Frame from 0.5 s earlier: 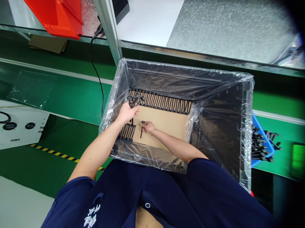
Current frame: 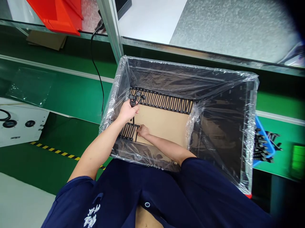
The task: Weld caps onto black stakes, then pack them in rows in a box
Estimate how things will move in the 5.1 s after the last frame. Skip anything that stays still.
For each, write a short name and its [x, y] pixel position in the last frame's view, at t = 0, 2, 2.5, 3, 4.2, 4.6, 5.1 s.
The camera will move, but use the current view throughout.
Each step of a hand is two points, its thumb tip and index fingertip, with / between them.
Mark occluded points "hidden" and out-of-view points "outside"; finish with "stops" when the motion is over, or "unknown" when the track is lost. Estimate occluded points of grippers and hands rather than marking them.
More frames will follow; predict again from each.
right hand: [136, 130]/[138, 128] [144, 133]/[142, 133] [140, 138]/[139, 138] [139, 129]/[138, 127] [140, 133]/[141, 131] [141, 133]/[142, 131] [144, 110]/[144, 113]

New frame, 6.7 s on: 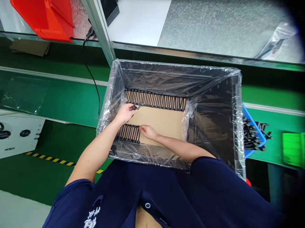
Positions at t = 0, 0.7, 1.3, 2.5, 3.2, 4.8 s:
black capped stake: hidden hidden [133, 114] [145, 128] [143, 135] [144, 133]
right hand: [140, 129]/[138, 130] [144, 129]/[146, 130] [139, 134]/[141, 134] [147, 129]/[145, 131] [143, 141]/[143, 142] [242, 122]/[253, 134]

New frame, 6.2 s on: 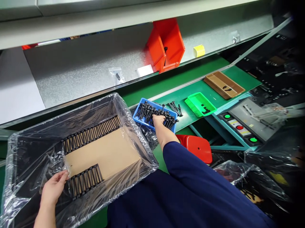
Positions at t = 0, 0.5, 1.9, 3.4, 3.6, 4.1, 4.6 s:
large bunch of black capped stakes: [159, 115] [161, 111] [120, 127] [58, 174] [49, 173] [37, 171] [37, 170]
black capped stake: hidden hidden hidden [29, 179] [57, 139] [108, 168] [106, 172]
right hand: [153, 115]/[163, 118] [156, 115]/[165, 114] [110, 137]/[115, 131] [38, 157]/[52, 152] [68, 128]/[72, 130] [105, 167]/[105, 167] [102, 173]/[104, 170]

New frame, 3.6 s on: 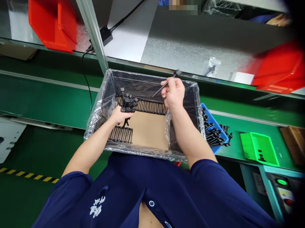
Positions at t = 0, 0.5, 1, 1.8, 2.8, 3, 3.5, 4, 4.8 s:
large bunch of black capped stakes: [127, 106] [121, 99] [121, 99] [126, 105] [123, 103] [123, 103] [131, 108] [131, 111] [130, 107]
black capped stake: [166, 84] [137, 136] [134, 137] [132, 134] hidden hidden hidden hidden hidden
black capped stake: hidden hidden hidden [132, 106] [135, 137] [135, 136] [133, 134] stops
black capped stake: hidden hidden hidden hidden hidden hidden [132, 102] [131, 103] [140, 134]
left hand: [133, 114]/[131, 111] [128, 108]/[124, 104] [129, 108]/[126, 103] [133, 113]/[133, 109] [130, 109]/[129, 107] [130, 109]/[129, 106] [134, 118]/[134, 113] [134, 121]/[134, 118] [133, 115]/[131, 113]
right hand: [165, 81]/[164, 85] [136, 134]/[136, 133] [131, 135]/[134, 135] [134, 102]/[135, 107] [137, 140]/[136, 141] [137, 140]/[136, 141] [136, 97]/[134, 103] [133, 101]/[135, 103] [140, 131]/[143, 128]

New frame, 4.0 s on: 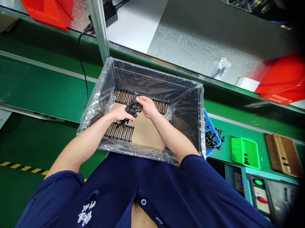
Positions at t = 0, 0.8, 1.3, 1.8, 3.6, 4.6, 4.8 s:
large bunch of black capped stakes: [132, 109] [131, 104] [130, 103] [129, 102] [128, 102] [132, 111] [133, 111]
black capped stake: [136, 101] [138, 133] [134, 134] [134, 134] hidden hidden hidden
left hand: [134, 120]/[134, 116] [134, 114]/[131, 111] [134, 113]/[131, 110] [134, 112]/[133, 110] [132, 112]/[131, 109] [133, 119]/[131, 115] [133, 120]/[132, 116]
right hand: [135, 98]/[136, 100] [138, 129]/[141, 126] [133, 131]/[136, 128] [135, 117]/[136, 117] [136, 127]/[135, 129] [133, 104]/[137, 105] [134, 104]/[139, 103]

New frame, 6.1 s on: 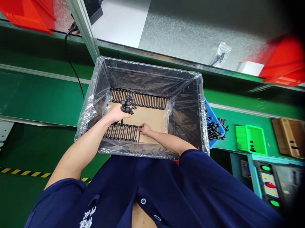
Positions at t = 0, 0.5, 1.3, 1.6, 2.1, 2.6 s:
black capped stake: hidden hidden [147, 118] [144, 129] [141, 134] [140, 134]
right hand: [137, 129]/[141, 126] [137, 124]/[140, 122] [146, 113]/[148, 114] [144, 131]/[144, 132] [140, 139]/[140, 139] [136, 120]/[135, 120]

